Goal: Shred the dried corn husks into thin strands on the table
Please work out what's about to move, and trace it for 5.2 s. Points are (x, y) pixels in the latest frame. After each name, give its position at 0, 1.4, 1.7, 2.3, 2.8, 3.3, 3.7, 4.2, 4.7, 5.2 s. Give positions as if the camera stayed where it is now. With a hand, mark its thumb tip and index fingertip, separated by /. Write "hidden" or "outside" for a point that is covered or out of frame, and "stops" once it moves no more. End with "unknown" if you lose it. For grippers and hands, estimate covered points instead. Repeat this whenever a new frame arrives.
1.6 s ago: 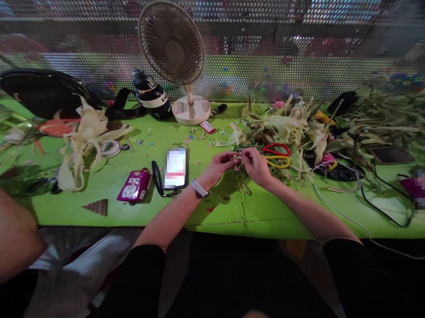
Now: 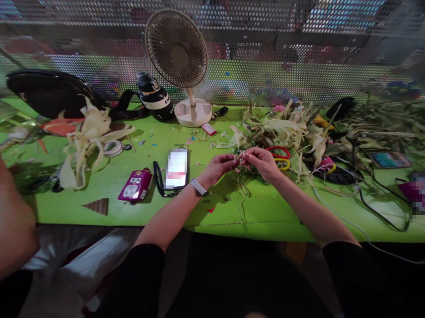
left hand: (238, 162)/(237, 159) (239, 162)/(233, 157) (240, 162)/(233, 157) (240, 163)/(234, 158) (243, 165)/(237, 159) (242, 165)/(237, 159) (244, 169)/(239, 162) (245, 172)/(240, 166) (240, 160)/(238, 160) (238, 158)/(235, 158)
right hand: (245, 156)/(244, 159) (241, 160)/(239, 159) (241, 160)/(239, 160) (242, 160)/(240, 160) (242, 161)/(240, 163) (242, 161)/(240, 162) (242, 164)/(242, 160) (241, 165)/(243, 162) (240, 160)/(241, 157) (249, 145)/(252, 153)

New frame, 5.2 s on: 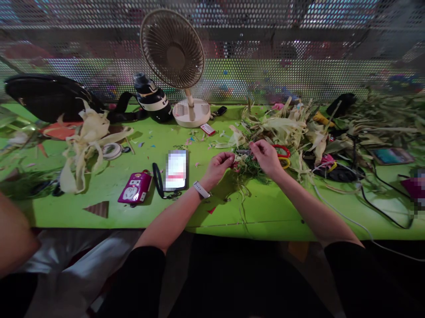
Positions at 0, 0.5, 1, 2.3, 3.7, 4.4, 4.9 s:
right hand: (248, 145)/(251, 152) (244, 151)/(246, 158) (246, 152)/(247, 156) (241, 156)/(241, 157) (237, 157)/(239, 159) (242, 156)/(242, 157) (244, 155)/(242, 152)

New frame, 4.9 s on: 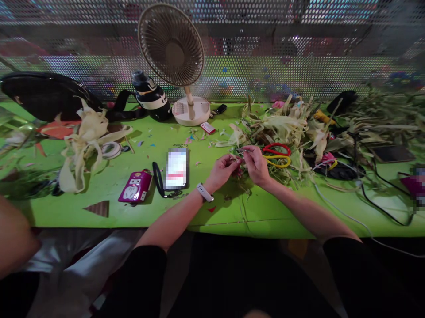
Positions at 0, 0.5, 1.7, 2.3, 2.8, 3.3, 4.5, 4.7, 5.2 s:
small pale corn husk piece: (239, 158) (236, 154) (238, 162) (241, 162) (240, 162) (240, 168) (236, 152) (239, 152) (242, 159)
left hand: (245, 161)/(240, 163) (240, 155)/(235, 159) (245, 166)/(240, 169) (241, 158)/(240, 163) (245, 165)/(240, 170) (248, 177)/(241, 178) (236, 156)/(232, 153) (240, 160)/(237, 156) (246, 164)/(243, 164)
right hand: (244, 153)/(243, 150) (243, 152)/(244, 157) (238, 160)/(236, 164) (244, 149)/(250, 160) (239, 152)/(246, 160) (238, 164)/(243, 170) (238, 165)/(242, 172) (249, 149)/(246, 154) (241, 154)/(237, 155)

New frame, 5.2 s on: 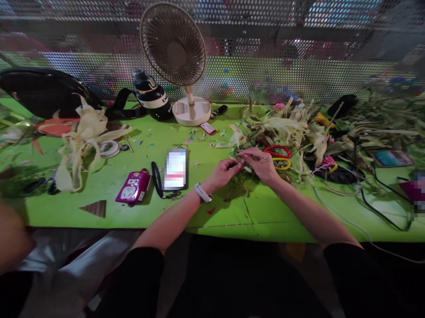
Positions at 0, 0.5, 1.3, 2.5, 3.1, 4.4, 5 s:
small pale corn husk piece: (242, 161) (237, 164) (238, 154) (236, 154) (241, 164) (238, 156) (241, 161)
left hand: (246, 166)/(243, 166) (248, 169)/(243, 170) (236, 155)/(237, 157) (237, 155)/(234, 159) (246, 165)/(241, 169) (233, 153)/(235, 154) (246, 169)/(244, 169)
right hand: (241, 155)/(237, 157) (235, 163)/(231, 164) (246, 150)/(250, 159) (240, 160)/(244, 167) (244, 152)/(250, 162) (243, 154)/(245, 163) (241, 156)/(247, 165)

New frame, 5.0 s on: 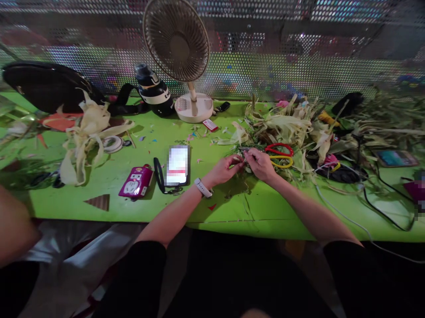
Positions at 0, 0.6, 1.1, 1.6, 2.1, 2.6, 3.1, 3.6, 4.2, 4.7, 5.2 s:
small pale corn husk piece: (243, 158) (239, 161) (242, 158) (245, 161) (239, 151) (239, 149) (240, 151) (239, 151) (241, 151) (240, 155) (242, 161)
left hand: (247, 166)/(245, 166) (247, 171)/(245, 168) (249, 170)/(244, 168) (246, 167)/(244, 166) (238, 154)/(237, 155) (240, 155)/(238, 154) (241, 155)/(239, 155) (240, 153)/(238, 154) (243, 157)/(241, 153) (239, 157)/(238, 155) (243, 165)/(242, 161)
right hand: (243, 154)/(249, 162) (237, 165)/(236, 158) (241, 155)/(244, 156) (243, 154)/(244, 155) (246, 151)/(248, 157) (247, 149)/(250, 154) (241, 158)/(242, 157) (244, 155)/(242, 155) (244, 152)/(247, 149) stops

